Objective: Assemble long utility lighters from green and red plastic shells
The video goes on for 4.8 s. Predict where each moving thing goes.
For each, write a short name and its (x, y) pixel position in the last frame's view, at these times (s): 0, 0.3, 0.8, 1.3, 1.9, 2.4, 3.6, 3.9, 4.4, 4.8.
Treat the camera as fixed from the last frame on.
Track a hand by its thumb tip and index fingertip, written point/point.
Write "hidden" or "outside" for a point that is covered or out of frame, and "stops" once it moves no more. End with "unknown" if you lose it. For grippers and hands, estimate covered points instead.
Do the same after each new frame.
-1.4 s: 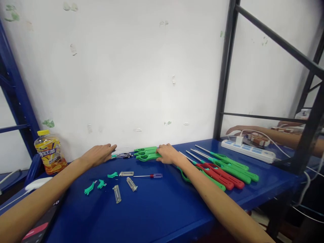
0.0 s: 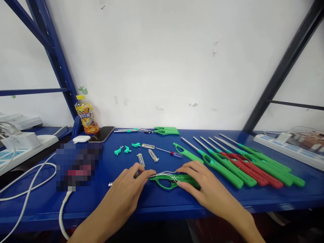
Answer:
green lighter shell base half: (177, 180) (176, 181) (176, 183) (177, 183) (178, 177) (177, 177) (177, 180) (177, 182) (177, 188) (177, 190)
metal lighter tube with teal collar and wires: (141, 178) (138, 179) (138, 182) (137, 183) (144, 176) (142, 176) (135, 189) (135, 190) (136, 190) (132, 191)
left hand: (141, 179)/(155, 173) (142, 180)/(155, 171) (147, 180)/(152, 180) (146, 181)/(152, 180) (147, 181)/(152, 178) (148, 182)/(152, 181) (140, 193)/(155, 185) (142, 189)/(152, 187) (146, 187)/(153, 183) (146, 187)/(152, 184)
right hand: (180, 182)/(176, 175) (180, 184)/(177, 179) (180, 184)/(177, 180) (180, 184)/(178, 178) (181, 184)/(177, 177) (185, 185)/(179, 177) (183, 186)/(179, 177) (183, 185)/(179, 179) (184, 191)/(177, 184) (184, 195)/(177, 185)

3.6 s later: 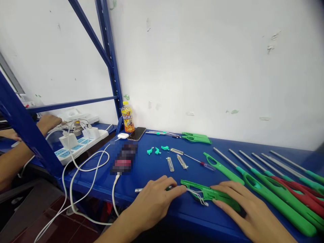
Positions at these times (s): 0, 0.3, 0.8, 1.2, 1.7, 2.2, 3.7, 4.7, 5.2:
green lighter shell base half: (209, 194) (209, 195) (210, 201) (209, 203) (210, 205) (210, 205) (204, 209) (205, 211) (206, 211)
left hand: (170, 194)/(185, 191) (172, 191)/(181, 192) (177, 190)/(183, 188) (178, 191)/(183, 189) (179, 194)/(186, 192) (180, 193)/(184, 193) (179, 193)/(183, 193) (178, 195)/(183, 193) (178, 197)/(183, 195)
right hand: (216, 202)/(210, 190) (216, 201)/(210, 192) (217, 208)/(208, 197) (216, 212)/(209, 199) (216, 212)/(208, 199) (216, 210)/(209, 200) (209, 205)/(201, 203) (211, 207)/(199, 201) (215, 206)/(207, 206)

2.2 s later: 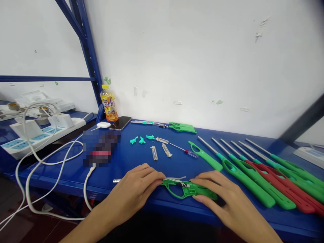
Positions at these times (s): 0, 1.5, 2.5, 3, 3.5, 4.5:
green lighter shell base half: (190, 190) (184, 194) (185, 196) (186, 195) (187, 195) (189, 195)
metal lighter tube with teal collar and wires: (150, 180) (149, 180) (148, 179) (148, 181) (147, 188) (155, 190)
left hand: (161, 181)/(166, 181) (160, 181)/(164, 180) (159, 183)/(164, 180) (159, 185)/(164, 182) (161, 191)/(168, 189) (162, 197)/(169, 195)
right hand: (196, 194)/(190, 185) (189, 190)/(181, 189) (190, 192)/(179, 187) (194, 191)/(187, 191) (196, 190)/(188, 192) (197, 189)/(188, 192)

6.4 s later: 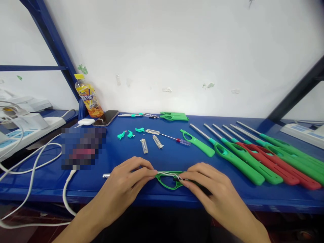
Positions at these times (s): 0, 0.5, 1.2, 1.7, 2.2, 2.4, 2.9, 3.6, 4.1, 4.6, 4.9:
left hand: (151, 175)/(158, 176) (152, 175)/(159, 176) (154, 175)/(160, 175) (153, 176)/(159, 175) (154, 176)/(160, 174) (154, 175)/(160, 173) (153, 176)/(160, 172) (153, 176)/(160, 176) (151, 176)/(158, 173) (152, 174)/(160, 172) (149, 174)/(162, 169)
right hand: (185, 181)/(178, 181) (185, 181)/(174, 179) (186, 180)/(178, 180) (185, 181)/(182, 182) (188, 179)/(183, 181) (190, 178)/(184, 180) (189, 180)/(184, 179) (189, 180)/(184, 183) stops

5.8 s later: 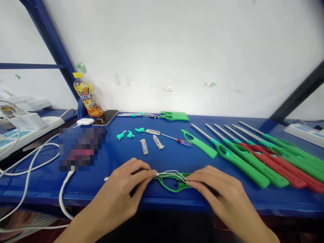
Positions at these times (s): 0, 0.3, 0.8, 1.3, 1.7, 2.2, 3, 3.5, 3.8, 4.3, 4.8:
teal plastic trigger: (131, 134) (131, 134) (131, 134) (131, 134) (131, 134) (131, 134) (131, 134) (131, 134) (131, 134) (132, 133) (170, 182)
left hand: (149, 176)/(161, 176) (148, 176)/(159, 177) (150, 177)/(159, 175) (140, 180)/(165, 179) (139, 179)/(165, 179) (141, 179)/(165, 177) (143, 178)/(165, 176) (139, 162)/(148, 158) (127, 133)/(134, 129) (132, 134)/(132, 132) (150, 182)/(170, 178)

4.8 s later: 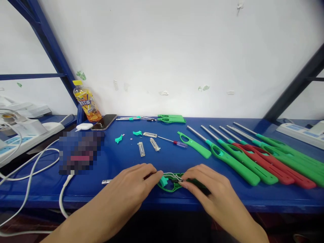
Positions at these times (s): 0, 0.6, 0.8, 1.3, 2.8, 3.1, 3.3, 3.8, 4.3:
teal plastic trigger: (163, 182) (170, 181) (171, 181) (174, 181) (175, 178) (174, 177) (174, 177) (174, 178) (172, 179)
left hand: (146, 183)/(166, 178) (159, 180)/(168, 180) (152, 176)/(166, 179) (155, 177)/(169, 180) (155, 174)/(171, 173) (157, 174)/(171, 175) (156, 174)/(170, 175) (156, 174)/(170, 175) (153, 176)/(170, 177)
right hand: (184, 182)/(181, 185) (183, 182)/(182, 185) (183, 182)/(181, 184) (184, 182)/(182, 186) (186, 179)/(183, 181) (186, 180)/(182, 182) (184, 180)/(182, 182) (188, 177)/(182, 177) (185, 176)/(180, 181)

